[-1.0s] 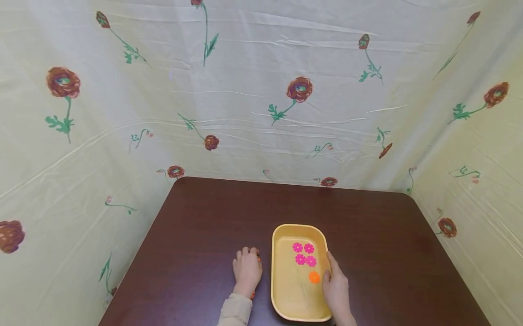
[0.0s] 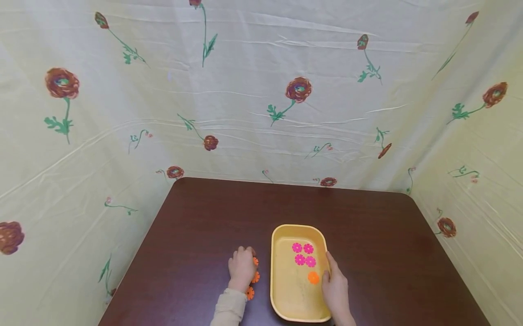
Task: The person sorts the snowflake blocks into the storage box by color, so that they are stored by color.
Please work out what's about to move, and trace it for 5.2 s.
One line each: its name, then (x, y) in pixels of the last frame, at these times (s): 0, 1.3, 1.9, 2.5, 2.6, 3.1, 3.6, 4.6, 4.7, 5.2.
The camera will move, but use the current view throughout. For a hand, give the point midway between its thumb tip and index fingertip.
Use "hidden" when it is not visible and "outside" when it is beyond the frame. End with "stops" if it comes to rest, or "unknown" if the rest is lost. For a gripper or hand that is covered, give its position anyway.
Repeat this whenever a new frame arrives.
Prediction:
orange snowflake block: (255, 262) (259, 251) (285, 250) (306, 265) (305, 268) (303, 274) (303, 277) hidden hidden (301, 275)
left hand: (247, 260) (251, 245) (274, 244) (296, 259) (295, 259) (293, 265) (294, 266) unknown

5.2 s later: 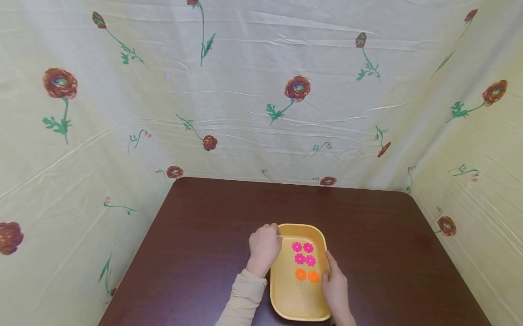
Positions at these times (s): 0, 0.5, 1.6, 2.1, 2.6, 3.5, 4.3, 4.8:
orange snowflake block: (254, 276) (254, 276) (254, 276) (255, 274) (256, 269) (262, 256) (302, 259) (318, 270)
left hand: (272, 237) (257, 253) (250, 274) (248, 273) (251, 268) (255, 250) (293, 253) (308, 268)

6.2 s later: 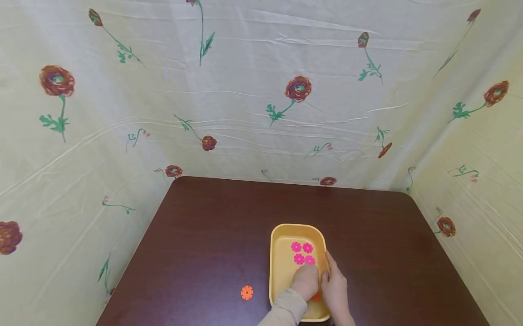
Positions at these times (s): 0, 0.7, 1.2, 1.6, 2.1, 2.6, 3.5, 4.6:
orange snowflake block: (247, 292) (247, 292) (247, 292) hidden hidden hidden (248, 298) (258, 274)
left hand: (307, 281) (307, 282) (286, 255) (260, 255) (250, 270) (243, 292) (242, 298) (250, 270)

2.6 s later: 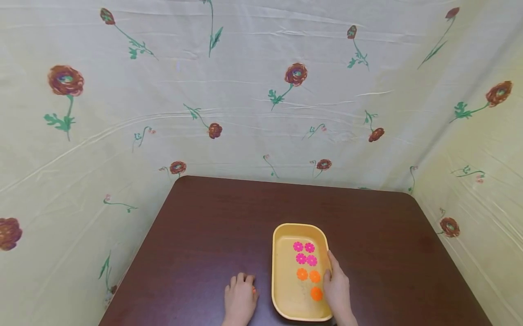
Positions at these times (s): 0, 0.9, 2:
orange snowflake block: hidden (253, 289) (263, 266)
left hand: (248, 284) (247, 290) (255, 263)

